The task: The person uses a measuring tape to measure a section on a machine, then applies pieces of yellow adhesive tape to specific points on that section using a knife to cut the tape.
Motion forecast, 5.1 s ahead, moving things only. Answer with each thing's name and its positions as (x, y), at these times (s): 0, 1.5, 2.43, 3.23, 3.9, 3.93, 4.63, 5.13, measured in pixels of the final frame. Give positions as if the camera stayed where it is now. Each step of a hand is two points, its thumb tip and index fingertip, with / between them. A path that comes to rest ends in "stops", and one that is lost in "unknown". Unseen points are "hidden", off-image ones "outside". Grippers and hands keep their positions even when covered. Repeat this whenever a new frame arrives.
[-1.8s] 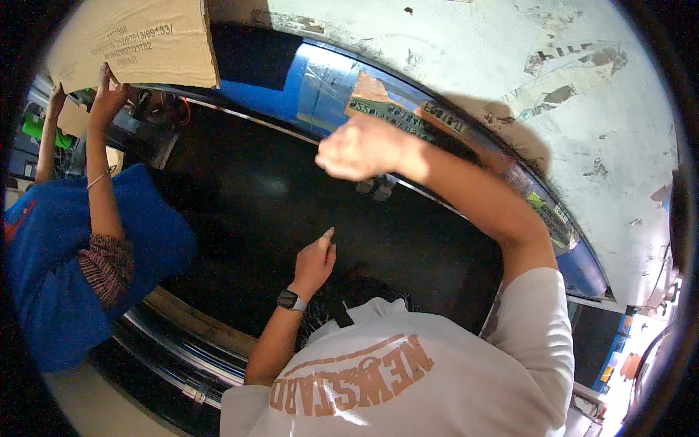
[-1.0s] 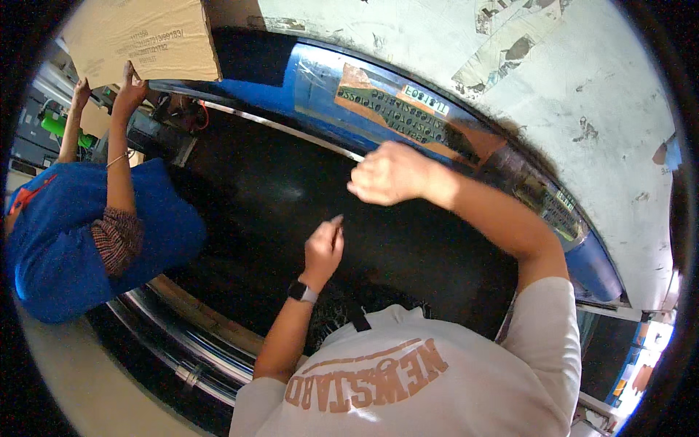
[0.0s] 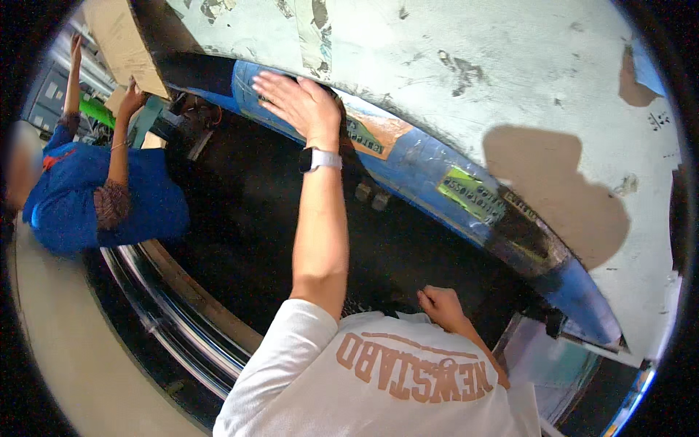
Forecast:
left hand: (304, 79)/(269, 72) (454, 205)/(465, 199) (463, 212)/(465, 205) (465, 212)/(466, 208) (463, 219)/(463, 214) (463, 219)/(463, 214) (456, 226)/(457, 219) (443, 226)/(453, 222)
right hand: (416, 294)/(424, 299) (437, 293)/(445, 302) (401, 288)/(412, 298) (400, 285)/(410, 294) (396, 285)/(405, 292) (395, 285)/(404, 292) (382, 290)/(391, 299) (415, 292)/(419, 303)

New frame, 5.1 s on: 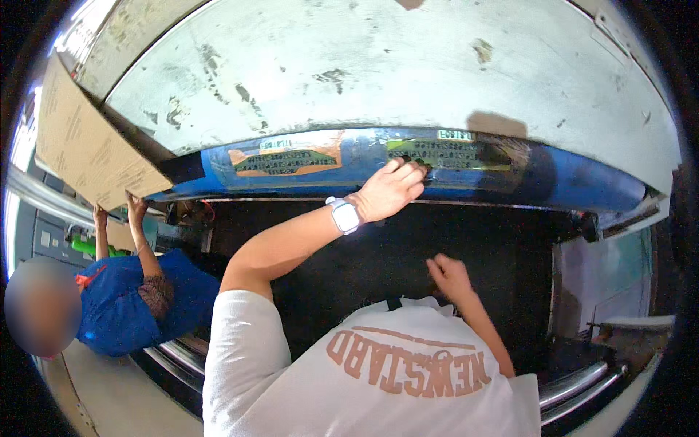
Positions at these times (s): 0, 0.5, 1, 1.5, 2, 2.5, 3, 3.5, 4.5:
crumpled strip of clear tape: hidden hidden hidden hidden hidden (368, 188) (371, 195) (356, 208) (373, 181)
left hand: (411, 195)/(415, 187) (422, 193)/(424, 186) (415, 202)/(415, 196) (434, 192)/(432, 183) (426, 202)/(424, 197) (369, 225)/(368, 216) (361, 221)/(360, 214) (350, 221)/(346, 220) (375, 164)/(363, 164)
right hand: (427, 263)/(437, 271) (419, 243)/(431, 248) (435, 230)/(446, 237) (441, 176)/(429, 184) (428, 181)/(418, 189) (377, 203)/(372, 220) (381, 183)/(377, 197) (363, 191)/(361, 200) (351, 211)/(350, 198)

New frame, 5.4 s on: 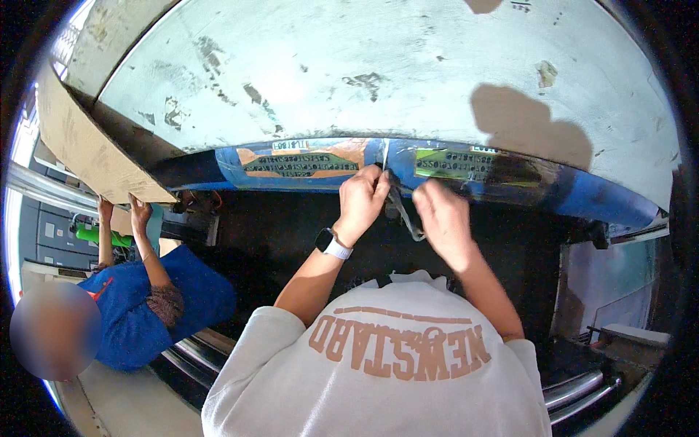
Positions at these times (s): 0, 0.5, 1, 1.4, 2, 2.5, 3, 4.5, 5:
crumpled strip of clear tape: (402, 210) (414, 210) (386, 195) (399, 212) (396, 220) stops
left hand: (387, 175)/(378, 183) (398, 178)/(391, 181) (394, 209)/(397, 200) (373, 248)/(372, 250) (394, 196)/(392, 211) (395, 198)/(391, 215) (394, 195)/(390, 215) (393, 195)/(393, 211) (391, 194)/(391, 209)
right hand: (406, 196)/(418, 201) (389, 143)/(402, 147) (379, 215)/(381, 206) (387, 233)/(388, 230) (377, 257)/(381, 243) (652, 152)/(660, 131) unknown

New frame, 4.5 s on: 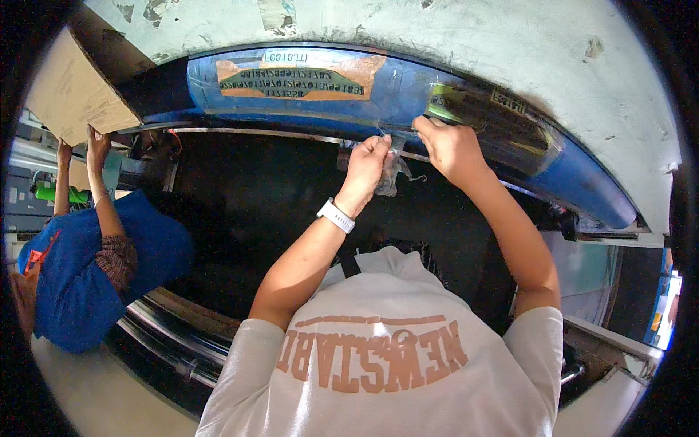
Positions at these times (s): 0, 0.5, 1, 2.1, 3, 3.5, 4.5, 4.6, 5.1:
flat metal knife blade: (402, 129) (405, 137) (407, 144) (414, 142) (388, 128) (438, 151) (441, 215) (473, 220) hidden
crumpled strip of clear tape: (392, 169) (392, 168) (381, 162) (381, 164) (390, 172) (384, 203) (411, 232) (434, 241) (574, 265)
left hand: (390, 136)/(388, 154) (388, 134)/(387, 151) (383, 131)/(380, 148) (384, 132)/(375, 149) (388, 135)/(382, 161) (401, 180)/(393, 150) (427, 190)/(415, 215) (434, 191)/(434, 224) (541, 151)/(541, 142)
right hand: (426, 137)/(424, 131) (437, 149)/(437, 145) (412, 173)/(416, 171) (424, 159)/(425, 152) (410, 136)/(410, 133) (456, 167)/(458, 176) (422, 226)/(424, 224) (450, 232)/(450, 234) (572, 267)/(575, 271)

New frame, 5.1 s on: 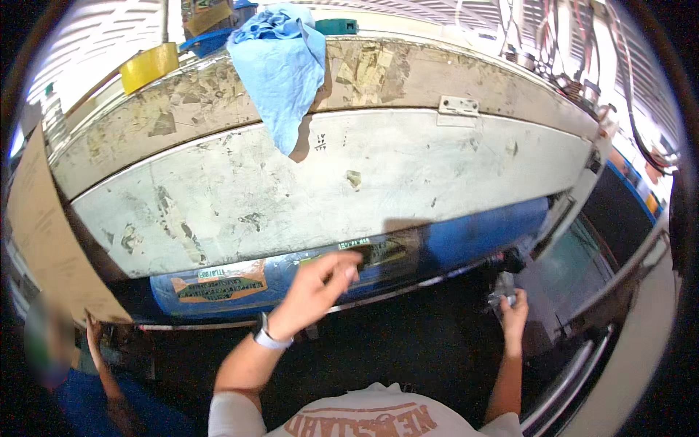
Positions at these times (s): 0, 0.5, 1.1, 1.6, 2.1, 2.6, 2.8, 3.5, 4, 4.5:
yellow adhesive tape roll: (150, 68) (152, 64) (128, 224) (165, 299) (205, 306) (291, 342) (313, 351) (303, 317) (289, 330) (285, 329)
flat metal knife blade: hidden hidden (373, 144) (130, 225) (163, 255) (285, 303) (312, 309) (289, 282) (293, 280) (313, 273)
crumpled strip of clear tape: (501, 293) (538, 236) hidden hidden hidden hidden hidden hidden hidden hidden
left hand: (348, 271)/(353, 263) (157, 52)/(139, 43) (152, 285)/(134, 258) (177, 342)/(168, 335) (203, 349)/(200, 344) (294, 372)/(285, 362) (311, 363)/(306, 364) (302, 316)/(297, 318) (298, 309)/(294, 305) (275, 276)/(287, 262)
right hand: (501, 295)/(506, 294) (536, 228)/(544, 219) (320, 156)/(287, 156) (131, 288)/(134, 265) (179, 311)/(182, 291) (274, 314)/(278, 303) (307, 316)/(304, 305) (294, 273)/(287, 271) (297, 271)/(290, 269) (301, 273)/(292, 268)

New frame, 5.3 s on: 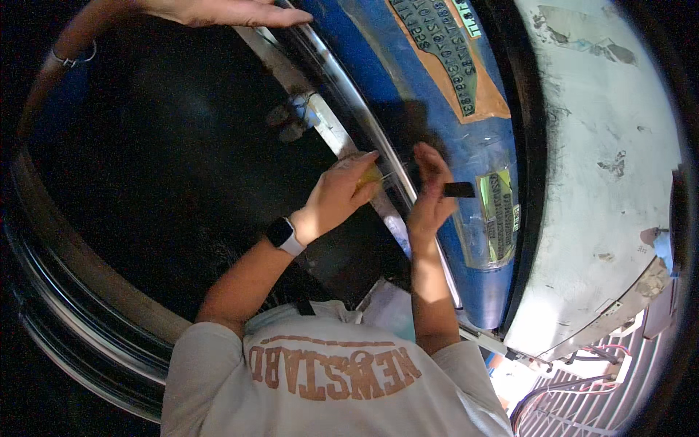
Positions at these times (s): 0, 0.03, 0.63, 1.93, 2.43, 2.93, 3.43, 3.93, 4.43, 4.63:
yellow adhesive tape roll: (368, 176) (369, 175) (370, 173) (335, 169) (325, 236) (401, 272) (444, 248) (490, 187) stops
flat metal knife blade: (458, 190) (448, 188) (417, 164) (380, 147) (368, 194) (410, 250) (440, 242) (467, 229) (466, 218) (465, 216)
left hand: (375, 181)/(374, 150) (376, 181)/(375, 150) (385, 163)/(383, 144) (353, 166)/(349, 149) (330, 220)/(328, 211) (405, 257)/(408, 246) (408, 256)/(454, 222) (458, 188)/(490, 171) (454, 196)/(491, 186) (453, 194)/(489, 182)
right hand: (440, 174)/(424, 151) (435, 175)/(419, 153) (406, 160)/(397, 151) (396, 172)/(399, 163) (366, 205)/(372, 193) (393, 250)/(400, 248) (431, 229)/(428, 235) (473, 213)/(464, 215) (470, 201)/(464, 206) (468, 199)/(459, 204)

